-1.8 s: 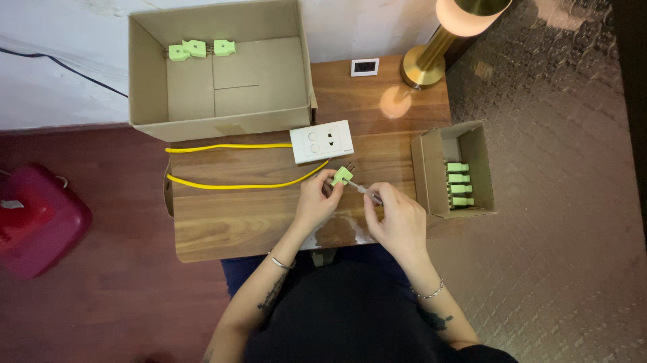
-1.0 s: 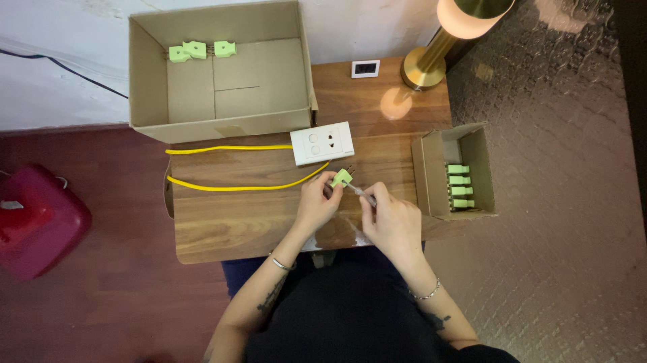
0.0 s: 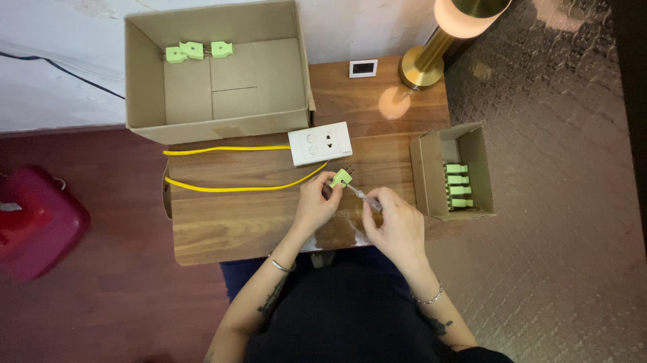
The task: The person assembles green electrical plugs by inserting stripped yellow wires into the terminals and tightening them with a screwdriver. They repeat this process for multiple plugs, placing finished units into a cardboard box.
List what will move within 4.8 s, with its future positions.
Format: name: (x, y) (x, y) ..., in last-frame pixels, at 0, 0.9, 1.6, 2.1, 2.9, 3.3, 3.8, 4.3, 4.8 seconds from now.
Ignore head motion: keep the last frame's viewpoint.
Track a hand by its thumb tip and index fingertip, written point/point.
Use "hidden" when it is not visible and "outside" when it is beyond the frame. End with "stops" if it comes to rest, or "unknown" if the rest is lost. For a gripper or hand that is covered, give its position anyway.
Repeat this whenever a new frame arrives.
light green electrical plug: (342, 178) (341, 179) (341, 180) (342, 180) (341, 180) (341, 179) (342, 178) (343, 178) (409, 170)
clear-handled screwdriver: (364, 196) (361, 196) (362, 194) (363, 196) (362, 194) (365, 193) (384, 179) (375, 158) (370, 146)
left hand: (339, 187)/(340, 180) (337, 187)/(338, 180) (338, 187)/(339, 180) (338, 187)/(340, 180) (338, 187)/(339, 181) (338, 188)/(339, 180) (340, 187)/(339, 179) (340, 187)/(339, 180) (411, 188)/(412, 166)
right hand: (367, 208)/(369, 201) (360, 201)/(368, 200) (362, 197)/(373, 199) (361, 201)/(369, 201) (361, 196)/(369, 199) (365, 196)/(373, 198) (384, 185)/(391, 182) (372, 171)/(382, 168) (383, 175)/(390, 166)

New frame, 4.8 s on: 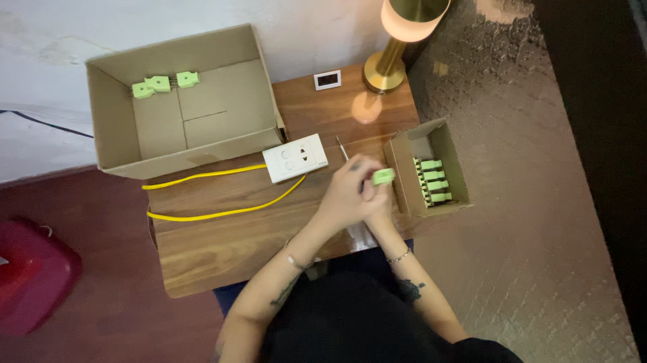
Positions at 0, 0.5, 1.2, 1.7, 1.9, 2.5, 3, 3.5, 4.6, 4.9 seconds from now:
light green electrical plug: (383, 176) hidden hidden hidden hidden (421, 165) stops
clear-handled screwdriver: (347, 157) (353, 168) (353, 167) (352, 166) (352, 166) (346, 170) stops
light green electrical plug: (187, 79) (187, 79) (187, 79) (187, 79) (187, 79) (187, 79) (200, 87) (211, 95) (314, 199) (312, 203)
left hand: (385, 193)/(383, 172) (437, 153)/(437, 155) (424, 162)/(429, 164) (423, 163)/(428, 165) (431, 158)/(433, 161) (262, 98)/(261, 101) (201, 87)/(199, 81) (195, 89)/(199, 88) (319, 209)/(310, 194) (329, 210)/(317, 185)
right hand: (363, 184)/(368, 174) (352, 180)/(360, 171) (355, 181)/(363, 173) (357, 181)/(364, 172) (356, 176)/(363, 167) (349, 183)/(354, 174) stops

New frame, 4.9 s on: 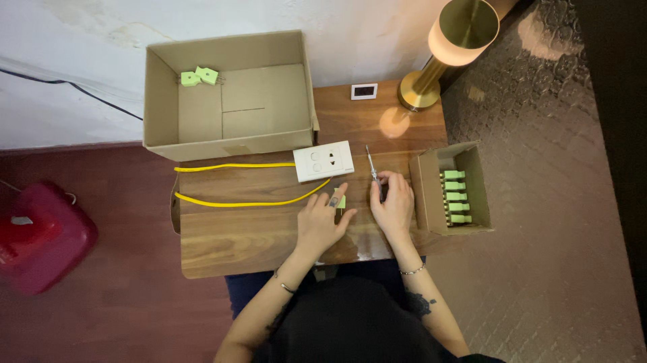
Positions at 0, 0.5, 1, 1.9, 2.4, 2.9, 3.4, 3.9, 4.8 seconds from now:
clear-handled screwdriver: (374, 172) (374, 173) (374, 172) (379, 183) (363, 189) (361, 186) (360, 186) stops
right hand: (374, 184)/(379, 177) (374, 185)/(379, 176) (376, 183)/(382, 176) (374, 189)/(383, 187) (354, 191)/(358, 187) (352, 185)/(358, 180) (350, 185)/(358, 182) (348, 184)/(357, 183) (343, 187)/(351, 184)

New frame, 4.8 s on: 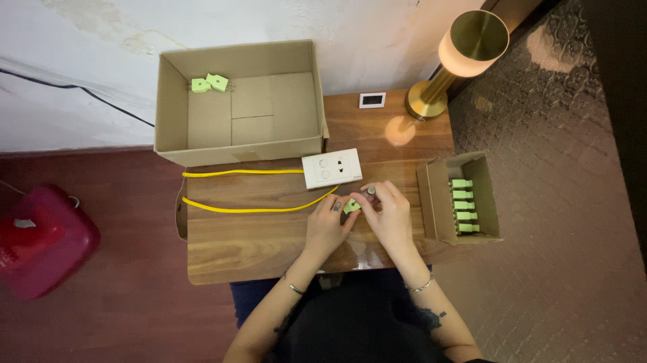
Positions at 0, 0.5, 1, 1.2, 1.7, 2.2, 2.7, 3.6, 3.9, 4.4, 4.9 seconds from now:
right hand: (354, 195)/(362, 192) (354, 200)/(356, 195) (366, 207)/(347, 179) (357, 208)/(358, 187) (365, 200)/(353, 196) (352, 209)/(357, 200) (349, 213)/(352, 186) (348, 210)/(352, 197) (358, 202)/(347, 192) (348, 208)/(354, 198) (353, 206)/(352, 181)

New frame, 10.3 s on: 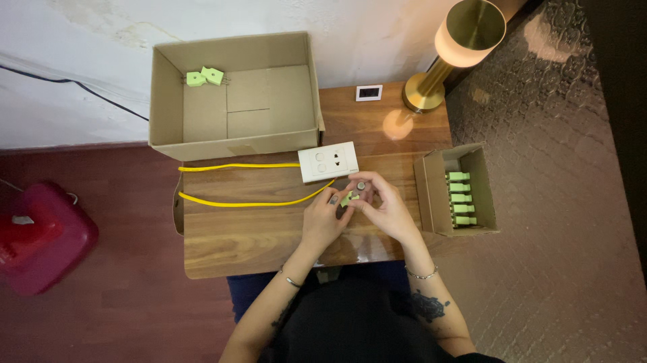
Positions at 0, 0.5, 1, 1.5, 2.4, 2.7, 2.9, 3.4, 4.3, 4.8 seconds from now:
clear-handled screwdriver: (359, 189) (360, 192) (389, 189) (388, 170) stops
left hand: (352, 208)/(348, 195) (352, 208)/(348, 194) (355, 207)/(347, 194) (355, 207)/(348, 194) (352, 209)/(347, 192) (351, 208)/(346, 195) (351, 210)/(346, 196) (348, 221)/(346, 204) stops
right hand: (347, 203)/(350, 176) (351, 195)/(358, 186) (380, 188)/(387, 186) (388, 186)/(384, 184) (366, 198)/(363, 194) (368, 196)/(364, 191) (369, 195)/(367, 190) (355, 215)/(354, 200) stops

